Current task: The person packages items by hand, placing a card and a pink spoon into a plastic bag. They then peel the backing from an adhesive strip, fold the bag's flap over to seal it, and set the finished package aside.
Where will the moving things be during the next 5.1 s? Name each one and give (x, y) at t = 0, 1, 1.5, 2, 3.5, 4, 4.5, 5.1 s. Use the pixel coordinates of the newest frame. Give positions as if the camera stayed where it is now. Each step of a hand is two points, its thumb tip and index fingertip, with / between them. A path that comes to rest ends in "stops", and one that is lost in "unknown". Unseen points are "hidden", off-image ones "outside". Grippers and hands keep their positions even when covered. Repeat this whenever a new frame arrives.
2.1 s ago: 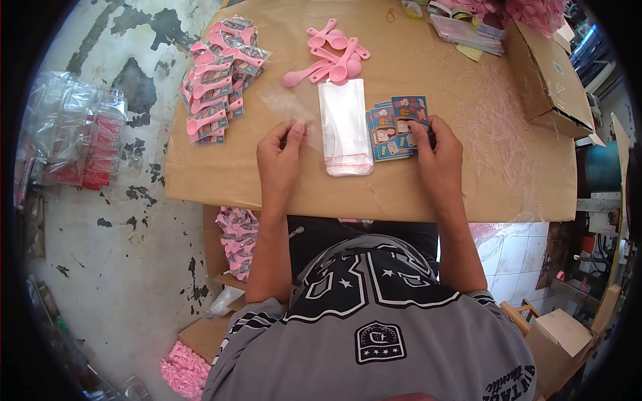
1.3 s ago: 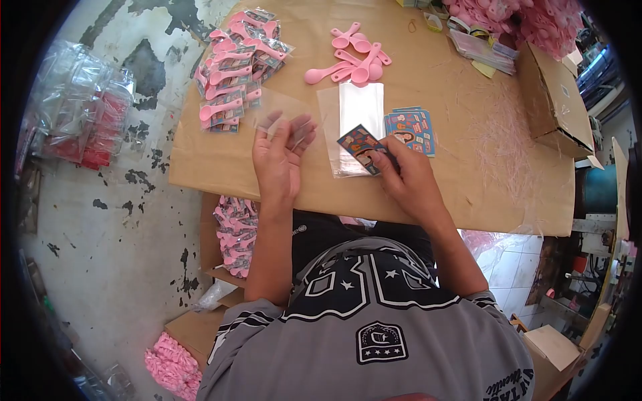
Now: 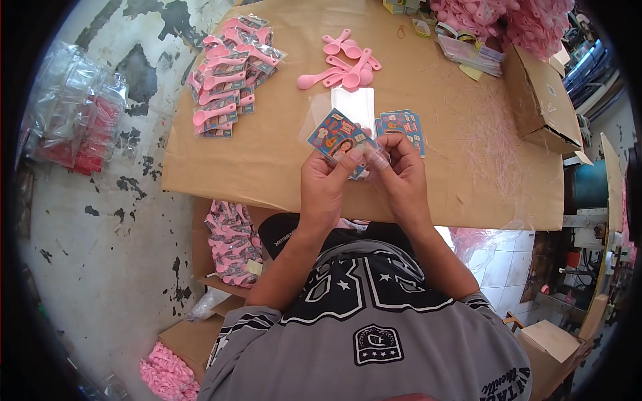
clear plastic bag: (339, 138) (327, 187) (293, 176) (278, 168) (341, 152) (391, 156) (358, 169) (370, 183)
blue printed card: (339, 140) (324, 181) (279, 169) (271, 163) (332, 140) (374, 150) (358, 180) (370, 195)
pink plastic spoon: (357, 70) (357, 70) (357, 70) (357, 70) (329, 132) (374, 147) (360, 149) (379, 172)
left hand: (356, 151)/(355, 131) (312, 181)/(325, 155) (248, 167)/(264, 151) (240, 151)/(258, 136) (321, 110)/(343, 104) (325, 118)/(350, 111) (367, 155)/(361, 123) (377, 178)/(374, 133)
right hand: (372, 151)/(373, 145) (348, 220)/(364, 198) (389, 110)/(389, 93) (365, 46)/(366, 39) (397, 163)/(392, 147) (387, 153)/(382, 140) (395, 141)/(402, 120) (394, 132)/(396, 122)

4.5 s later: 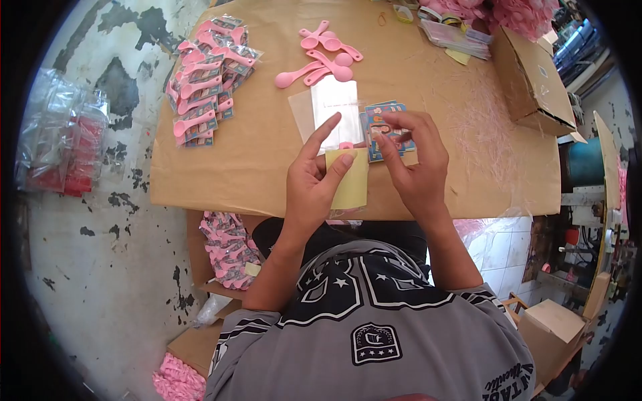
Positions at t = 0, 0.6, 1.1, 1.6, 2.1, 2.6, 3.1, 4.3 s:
clear plastic bag: (345, 168) (358, 182) (346, 174) (357, 170) (356, 172) (358, 187) (357, 183) (197, 110)
blue printed card: (346, 179) (358, 194) (346, 182) (357, 175) (356, 176) (358, 187) (357, 183) (197, 112)
pink plastic spoon: (346, 146) (367, 169) (349, 154) (357, 148) (357, 150) (357, 159) (354, 155) (196, 107)
left hand: (352, 156)/(344, 121) (365, 179)/(358, 131) (355, 161)/(355, 138) (346, 153)/(350, 140) (342, 152)/(347, 137) (336, 167)/(338, 161) (340, 163)/(321, 123) (313, 137)/(294, 141)
right hand: (380, 139)/(387, 115) (379, 129)/(380, 118) (450, 126)/(451, 122) (380, 147)/(376, 143) (382, 150)/(377, 143) (393, 161)/(383, 165) (379, 161)/(378, 131) (388, 135)/(411, 135)

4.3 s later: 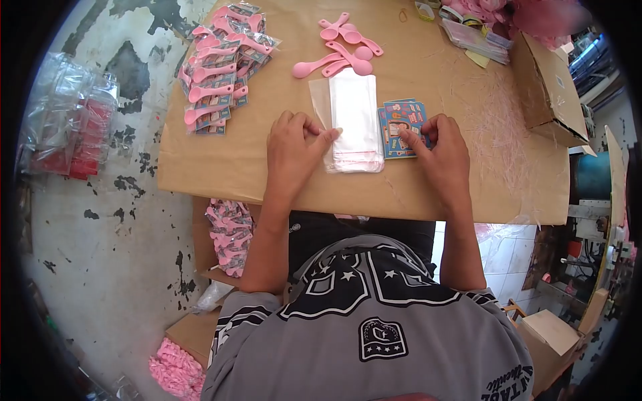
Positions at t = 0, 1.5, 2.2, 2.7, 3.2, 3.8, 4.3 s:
clear plastic bag: (323, 112) (313, 133) (318, 125) (353, 148) (349, 154) (328, 154) (262, 156)
blue printed card: (402, 130) (379, 146) (385, 159) (367, 155) (346, 156) (318, 157) (251, 160)
left hand: (330, 130)/(309, 132) (328, 129)/(328, 115) (357, 138)/(352, 123) (358, 140)/(359, 127) (350, 142)/(342, 107) (322, 138)/(327, 109) (239, 137)/(252, 124)
right hand: (406, 133)/(429, 134) (392, 155)/(390, 150) (395, 161)/(393, 156) (393, 161)/(390, 154) (368, 163)/(367, 155) (350, 171)/(366, 172) (353, 145)/(354, 138)

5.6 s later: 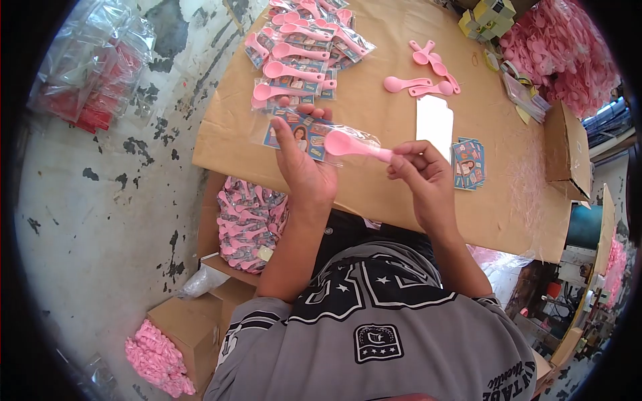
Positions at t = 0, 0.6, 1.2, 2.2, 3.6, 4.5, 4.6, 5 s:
clear plastic bag: (311, 137) (383, 167) (408, 182) (428, 184) (434, 204) (427, 189) (426, 189) (429, 193)
blue printed card: (299, 135) (371, 158) (400, 169) (420, 195) (430, 211) (426, 193) (425, 192) (429, 196)
pink plastic spoon: (356, 148) (378, 154) (414, 165) (438, 172) hidden (438, 172) stops
left hand: (268, 121)/(286, 99) (380, 146)/(396, 133) (431, 157)/(441, 146) (452, 176)/(448, 149) (453, 200)/(454, 163) (451, 181)/(450, 166) (447, 182)/(447, 165) (440, 184)/(443, 171)
right hand: (398, 159)/(397, 151) (411, 197)/(430, 170) (476, 223)/(480, 211) (474, 170)/(488, 152) (475, 170)/(482, 164) (463, 186)/(460, 177) stops

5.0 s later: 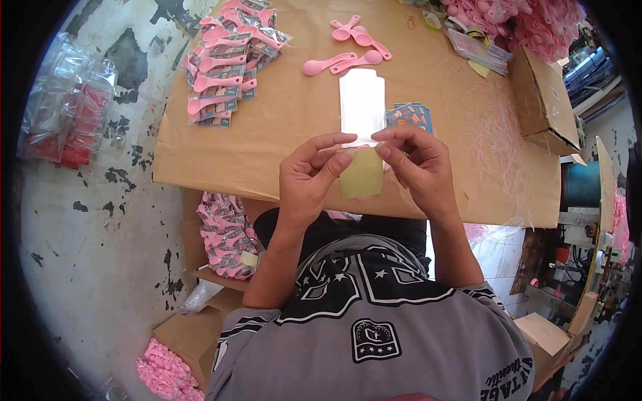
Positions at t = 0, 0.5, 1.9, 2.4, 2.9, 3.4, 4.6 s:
clear plastic bag: (361, 168) (370, 182) (216, 132) stops
blue printed card: (361, 172) (371, 182) (218, 134) stops
pink plastic spoon: (362, 146) (372, 156) (214, 129) stops
clear plastic bag: hidden (368, 110) (368, 110) (362, 108) (351, 112) (309, 107) (370, 158)
blue printed card: (408, 118) (408, 118) (409, 128) (429, 118) (366, 140) (391, 127) (363, 147)
left hand: (346, 154)/(351, 139) (343, 164)/(352, 166) (333, 130)/(318, 132) (334, 113)/(327, 113) (333, 119)/(332, 125) (303, 109)/(305, 100) (374, 164)/(371, 142)
right hand: (383, 149)/(376, 143) (401, 167)/(396, 163) (417, 131)/(433, 131) (441, 120)/(439, 128) (384, 139)/(385, 143) (406, 132)/(405, 125) (398, 166)/(398, 158)

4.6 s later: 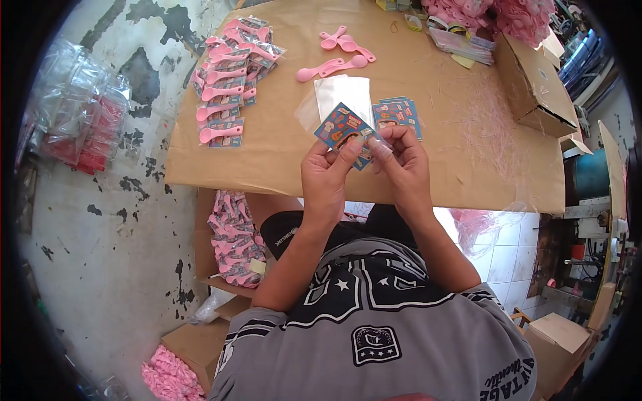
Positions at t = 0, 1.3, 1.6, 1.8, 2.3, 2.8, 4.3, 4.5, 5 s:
clear plastic bag: (339, 130) (318, 145) (297, 154) (297, 164) (277, 190) (262, 158) (315, 161) (326, 170) (348, 164)
blue printed card: (346, 134) (311, 143) (286, 147) (289, 158) (276, 186) (256, 153) (305, 153) (318, 159) (350, 176)
pink plastic spoon: (339, 38) (339, 38) (339, 38) (339, 38) (338, 39) (341, 37) (297, 149) (311, 152) (350, 148)
left hand: (353, 145)/(350, 128) (300, 122)/(313, 112) (266, 129)/(283, 116) (267, 141)/(287, 126) (256, 178)/(273, 157) (232, 145)/(248, 122) (283, 132)/(307, 120) (295, 132)/(332, 120) (348, 157)/(351, 132)
right hand: (375, 145)/(377, 138) (366, 180)/(364, 171) (435, 80)/(424, 82) (427, 54)/(426, 41) (345, 44)/(336, 33) (362, 45)/(364, 41) (378, 162)/(368, 147) (346, 172)/(328, 165) (357, 164)/(363, 121)

